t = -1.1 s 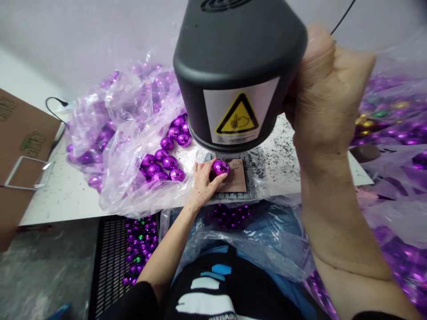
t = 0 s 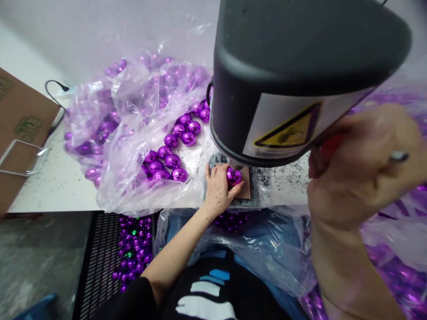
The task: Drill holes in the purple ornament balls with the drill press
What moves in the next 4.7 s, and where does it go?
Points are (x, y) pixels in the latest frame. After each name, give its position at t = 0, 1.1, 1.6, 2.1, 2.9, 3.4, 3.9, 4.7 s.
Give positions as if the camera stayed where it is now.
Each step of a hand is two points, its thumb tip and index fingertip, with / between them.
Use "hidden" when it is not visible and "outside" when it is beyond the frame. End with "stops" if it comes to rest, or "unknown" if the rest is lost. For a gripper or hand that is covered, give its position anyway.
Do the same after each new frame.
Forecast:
purple ornament ball: (234, 176) (234, 176) (223, 210) hidden hidden hidden hidden hidden
purple ornament ball: (179, 175) (179, 175) (179, 175) (181, 170) (218, 174) (234, 176) stops
drill press lever with red knob: (332, 145) (287, 185) (303, 170) (329, 147) (331, 140) (333, 142) (304, 181) (309, 183)
left hand: (241, 181)/(233, 169) (242, 181)/(233, 168) (232, 218)/(222, 188) (182, 174)/(186, 164) (223, 177)/(221, 167) (241, 184)/(233, 167) stops
right hand: (373, 115)/(312, 143) (297, 185)/(288, 171) unknown

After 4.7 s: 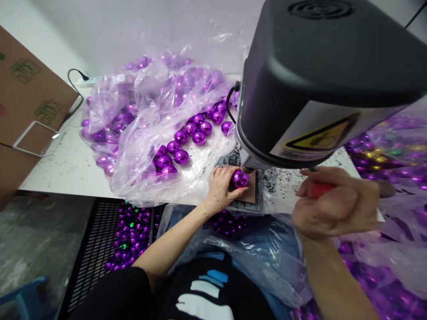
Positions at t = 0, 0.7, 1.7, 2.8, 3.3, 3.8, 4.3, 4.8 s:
purple ornament ball: (181, 157) hidden (226, 180) (235, 173) (233, 173) (236, 174) (233, 172) (241, 178)
drill press lever with red knob: (320, 190) (342, 163) (347, 158) (350, 152) (357, 107) (352, 100) (353, 99) hidden
left hand: (247, 187)/(240, 170) (188, 159)/(190, 153) (230, 190)/(227, 170) (240, 180)/(233, 165) (237, 179)/(232, 168) (239, 181)/(234, 168) (237, 177)/(233, 168) (245, 186)/(240, 170)
right hand: (327, 184)/(304, 172) (376, 144)/(321, 156) (385, 134)/(326, 154) (395, 121)/(329, 151) (404, 62)/(329, 117) (402, 48)/(335, 109) (415, 45)/(330, 108) unknown

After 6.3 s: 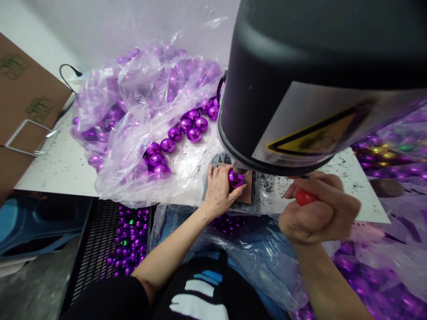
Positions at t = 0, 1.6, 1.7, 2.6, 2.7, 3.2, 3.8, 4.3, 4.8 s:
purple ornament ball: (161, 172) (164, 166) (168, 162) (211, 181) (214, 180) (225, 175) (235, 179) stops
drill press lever with red knob: (306, 196) hidden hidden (364, 135) (364, 134) (363, 128) (362, 137) (320, 190) (305, 197)
left hand: (243, 184)/(235, 170) (175, 170)/(170, 162) (176, 165)/(175, 151) (208, 171)/(219, 171) (208, 170)/(220, 167) (231, 180)/(226, 165) (242, 185)/(237, 170) stops

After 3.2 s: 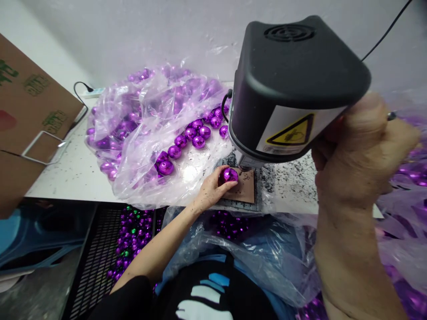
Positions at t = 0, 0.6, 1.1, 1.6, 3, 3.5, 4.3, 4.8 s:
purple ornament ball: (230, 176) (239, 179) (239, 178) (240, 177) (226, 211) hidden hidden hidden
purple ornament ball: (165, 167) (165, 167) (165, 167) (165, 167) (165, 167) (172, 162) (213, 180) (226, 177)
drill press lever with red knob: (334, 130) (333, 136) (311, 179) (300, 186) hidden hidden hidden hidden
left hand: (235, 181)/(230, 168) (245, 186)/(240, 173) (245, 186)/(240, 173) (245, 186)/(241, 174) (245, 229)/(236, 190) (178, 168)/(174, 156) (212, 177)/(216, 172) (234, 182)/(228, 169)
right hand: (367, 91)/(317, 130) (363, 109)/(315, 143) (312, 173)/(296, 169) (305, 183)/(294, 170) unknown

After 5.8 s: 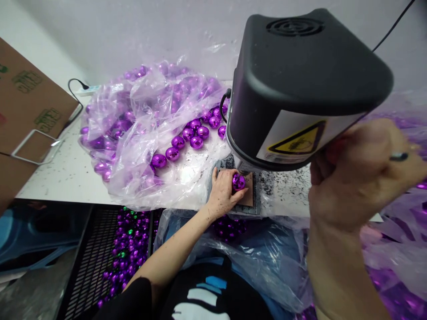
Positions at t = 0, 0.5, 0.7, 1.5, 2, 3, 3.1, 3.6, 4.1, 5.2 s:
purple ornament ball: (172, 154) (172, 154) (172, 154) (172, 154) (172, 154) (191, 160) (202, 169) (231, 181) (238, 182) (238, 182)
drill press lever with red knob: hidden (309, 189) (307, 190) (300, 196) (338, 161) (329, 150) (333, 152) (335, 144) (339, 140) (302, 194)
left hand: (245, 188)/(240, 175) (245, 188)/(240, 173) (245, 188)/(239, 175) (244, 188)/(239, 173) (245, 188)/(240, 175) (190, 159)/(195, 154) (198, 164)/(206, 161) (237, 186)/(231, 171) (244, 190)/(238, 174) (243, 190)/(238, 174)

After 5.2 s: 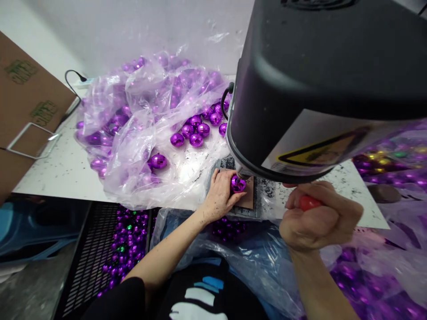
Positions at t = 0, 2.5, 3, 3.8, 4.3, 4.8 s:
purple ornament ball: (158, 162) (226, 186) (235, 182) (231, 177) (238, 183) (238, 183)
drill press lever with red knob: (309, 203) (361, 147) hidden hidden hidden (330, 193)
left hand: (243, 191)/(239, 174) (233, 193)/(226, 176) (244, 186)/(236, 175) (234, 176)/(232, 169) (244, 188)/(236, 176) (244, 188)/(237, 176)
right hand: (314, 201)/(304, 183) (410, 108)/(333, 146) (406, 88)/(345, 148) (416, 72)/(350, 137) (406, 73)/(343, 130) (340, 179)/(312, 176)

